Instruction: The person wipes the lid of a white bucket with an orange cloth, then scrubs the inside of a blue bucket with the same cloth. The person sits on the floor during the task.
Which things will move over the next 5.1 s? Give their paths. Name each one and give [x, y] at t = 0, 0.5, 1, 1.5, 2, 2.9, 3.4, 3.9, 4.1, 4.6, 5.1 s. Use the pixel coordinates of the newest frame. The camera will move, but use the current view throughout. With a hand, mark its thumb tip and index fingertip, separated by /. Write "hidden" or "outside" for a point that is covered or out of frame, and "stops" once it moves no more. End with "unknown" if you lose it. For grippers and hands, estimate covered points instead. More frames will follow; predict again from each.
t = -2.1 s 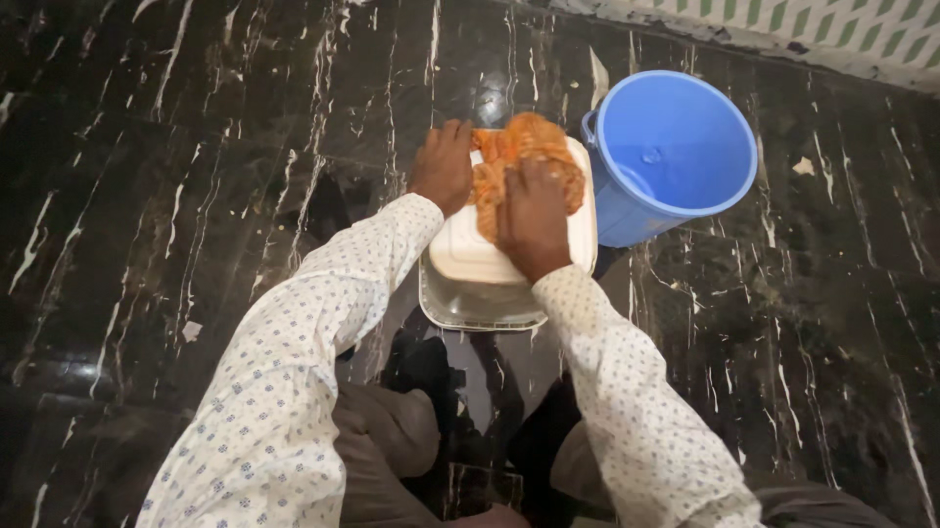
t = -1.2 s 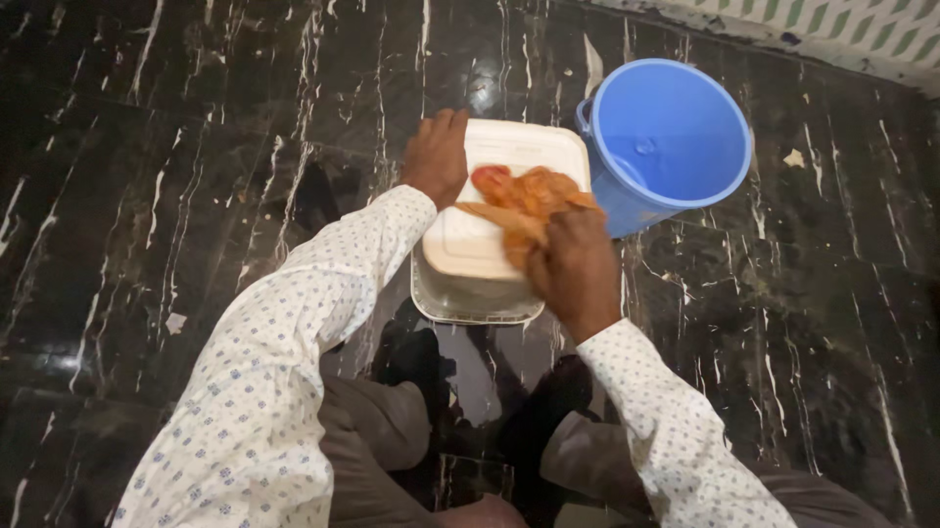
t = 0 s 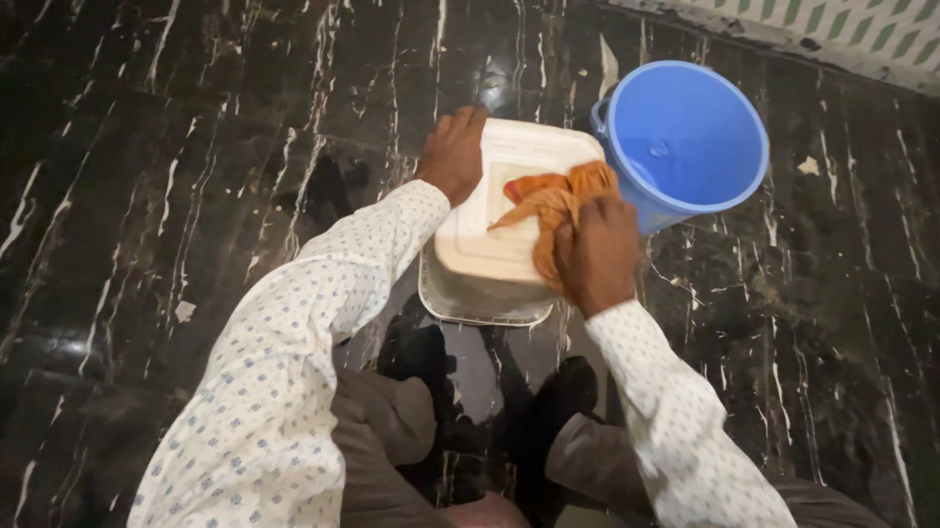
white square bucket: [507, 223] [506, 221] [515, 223] [510, 228] [468, 230] [453, 229] [445, 237] [435, 193] [451, 143] [391, 82] [412, 90]
orange cloth: [561, 202] [551, 168] [583, 319] [540, 350] [533, 356] [534, 354] [549, 350] [568, 272] [544, 231] [554, 144] [550, 149]
left hand: [471, 144]/[484, 110] [468, 144]/[478, 112] [471, 150]/[487, 114] [449, 146]/[477, 121] [395, 148]/[428, 119] [368, 152]/[398, 120] [327, 169]/[341, 151] [337, 223]/[345, 219] [335, 225]/[344, 224] [289, 109]/[330, 116] [360, 121]/[333, 89]
right hand: [567, 224]/[580, 215] [552, 194]/[560, 180] [629, 304]/[611, 304] [558, 317]/[538, 318] [549, 317]/[530, 321] [551, 316]/[537, 318] [554, 307]/[546, 304] [548, 227]/[582, 193] [515, 201]/[559, 157] [459, 173]/[465, 137] [465, 170]/[469, 142]

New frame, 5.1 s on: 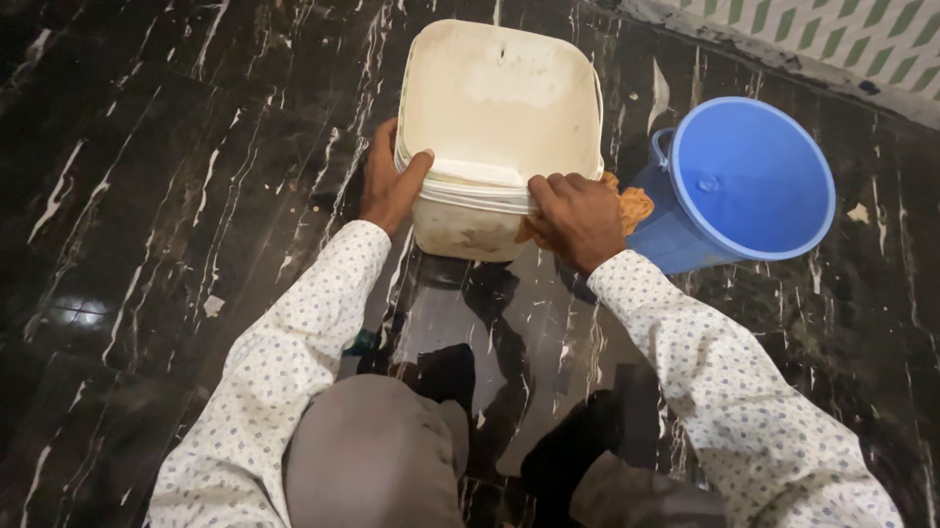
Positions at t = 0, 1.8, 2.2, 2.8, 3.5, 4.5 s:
white square bucket: [496, 139] [557, 172] stops
orange cloth: [626, 208] [670, 303] [667, 308] [603, 426] [630, 480] [656, 360]
blue round bucket: [740, 185] [763, 212] [742, 219] [703, 326] [718, 355] [718, 355]
right hand: [531, 216]/[541, 190] [712, 260]/[727, 256] [698, 275]/[698, 260] [624, 400]/[622, 378] [653, 419]/[668, 395] [737, 383]/[738, 379]

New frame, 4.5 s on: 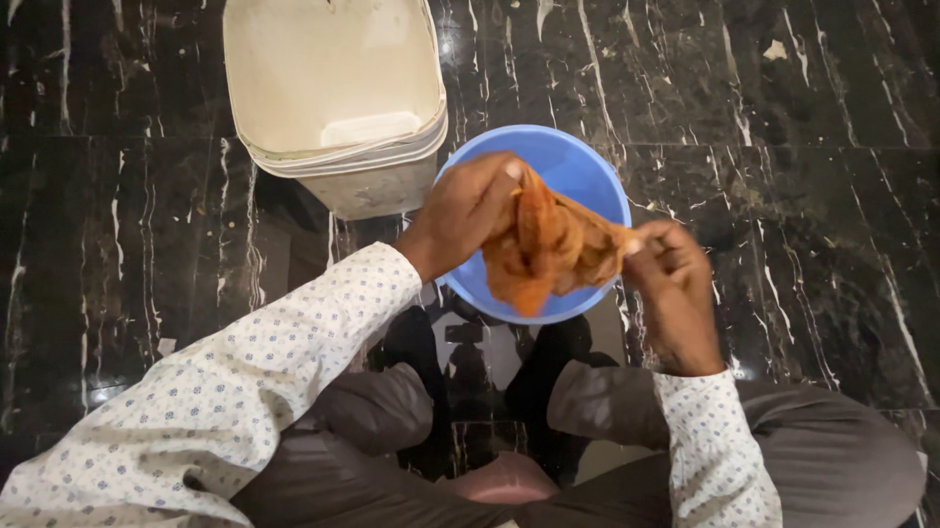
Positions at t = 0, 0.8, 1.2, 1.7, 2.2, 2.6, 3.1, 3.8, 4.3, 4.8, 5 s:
orange cloth: [546, 246] [619, 190] [501, 232] [525, 222] [543, 244] [501, 305] [554, 323] [541, 307] [507, 280] [527, 259] [542, 267]
blue round bucket: [535, 220] [535, 220] [535, 220] [535, 220] [526, 222] [533, 229] [536, 273] [546, 258] [542, 242] [538, 223] [537, 223]
left hand: [509, 166]/[516, 180] [453, 141]/[460, 168] [494, 154]/[537, 173] [511, 158]/[544, 166] [472, 207]/[474, 172] [464, 211]/[456, 159] [482, 199]/[474, 189] [470, 210]/[463, 209] [477, 200]/[469, 196] stops
right hand: [635, 241]/[635, 237] [933, 82]/[906, 76] [576, 156]/[563, 119] [580, 203]/[535, 184] [566, 236]/[563, 222] [515, 332]/[506, 296] [527, 357]/[530, 333] [529, 320]/[544, 310] [468, 298]/[468, 273] [510, 274]/[513, 255] [524, 273]/[533, 265]

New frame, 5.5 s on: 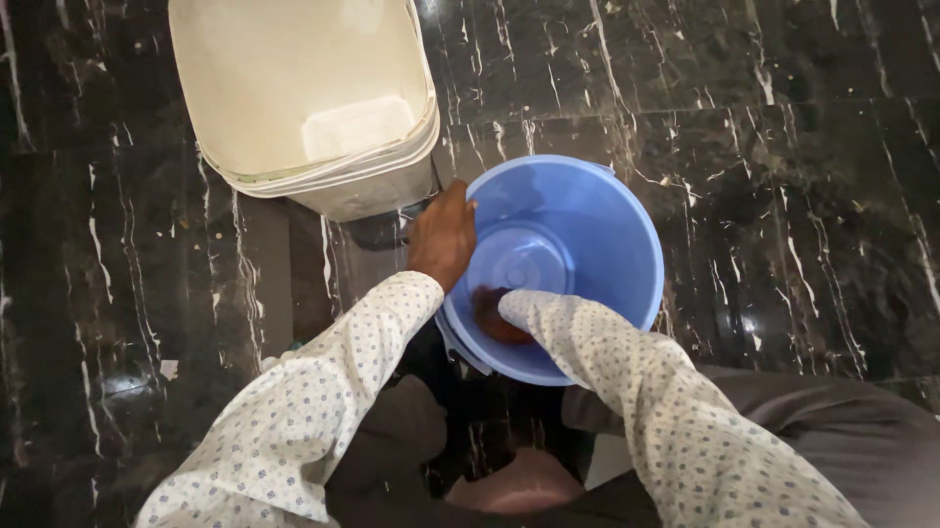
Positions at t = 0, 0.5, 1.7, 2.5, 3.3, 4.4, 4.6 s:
orange cloth: [493, 314] [514, 315] [556, 294] [528, 294] [520, 352] [531, 335] [505, 334]
blue round bucket: [549, 268] [552, 269] [546, 273] [542, 281] [562, 347] [557, 328] [553, 328]
left hand: [473, 201]/[464, 198] [476, 201]/[466, 197] [468, 208]/[457, 205] [469, 210]/[456, 199] [473, 274]/[458, 258] [455, 292]/[442, 285] [451, 295]/[439, 289]
right hand: [476, 314]/[478, 303] [520, 326]/[526, 311] [518, 326]/[525, 305] [502, 285]/[529, 264] [511, 347]/[518, 326] [529, 351]/[537, 326] [509, 349]/[509, 326]

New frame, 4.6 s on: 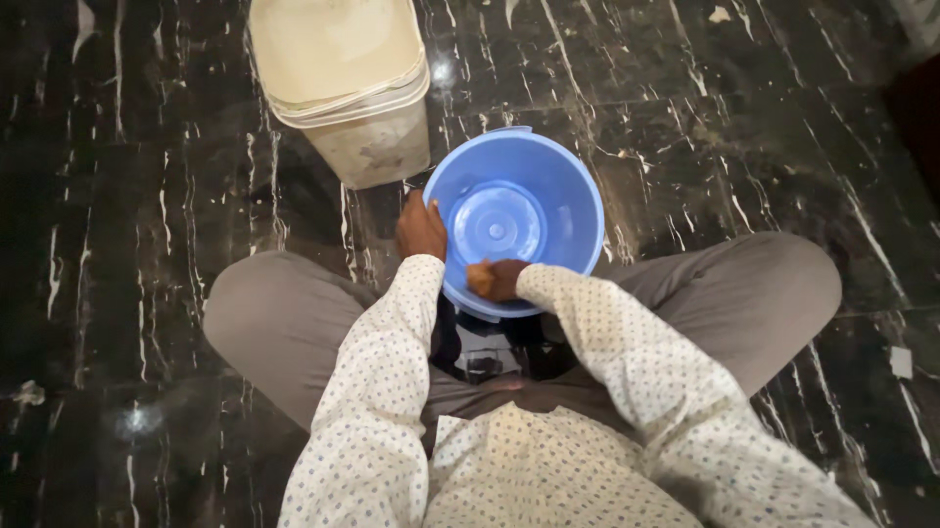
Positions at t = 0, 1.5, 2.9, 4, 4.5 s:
orange cloth: [485, 277] [479, 261] [480, 248] [519, 252] [489, 256]
blue round bucket: [513, 223] [514, 214] [498, 205] [518, 212] [510, 206]
right hand: [488, 286]/[488, 275] [484, 274]/[492, 257] [477, 247]/[489, 246] [506, 262]/[492, 259] [477, 268]/[475, 249]

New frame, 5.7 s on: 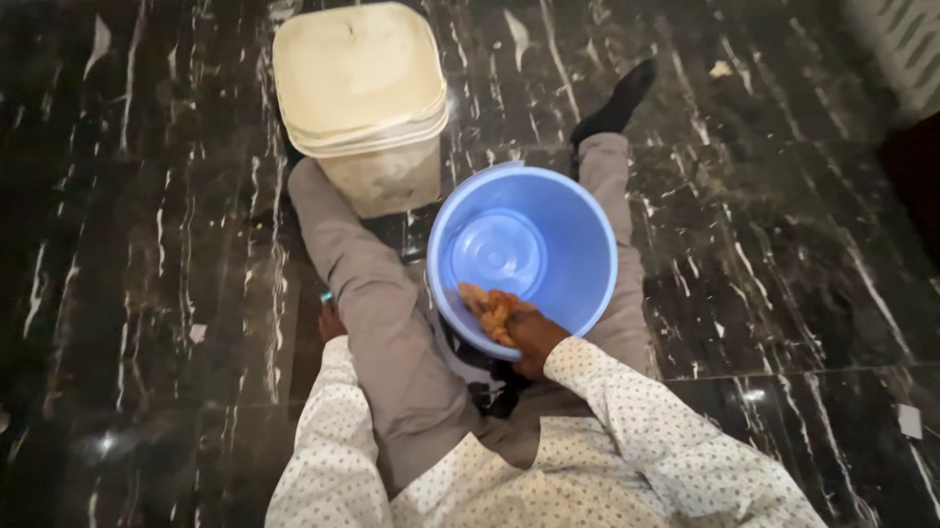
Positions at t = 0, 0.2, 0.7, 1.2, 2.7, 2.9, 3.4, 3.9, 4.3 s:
orange cloth: [491, 311] [484, 317] [511, 303] [509, 301] [507, 326] [507, 335] [507, 326] [549, 282] [496, 304]
blue round bucket: [521, 261] [513, 266] [549, 250] [542, 251] [533, 271] [530, 287] [542, 289] [549, 287] [549, 295]
small teal bottle with white cap: [326, 298] [322, 310] hidden hidden hidden [329, 441] [329, 441] [329, 441] hidden
left hand: [346, 291]/[338, 283] [356, 296]/[347, 284] [346, 266]/[331, 247] [349, 303]/[344, 298] [363, 304]/[347, 293] [494, 232]/[471, 204] [519, 216]/[511, 196] stops
right hand: [511, 359]/[499, 335] [510, 366]/[504, 338] [529, 350]/[523, 322] [530, 347]/[527, 321] [534, 373]/[522, 347] [532, 380]/[520, 361] [498, 381]/[506, 349] [528, 302]/[526, 287] [484, 309]/[474, 295]

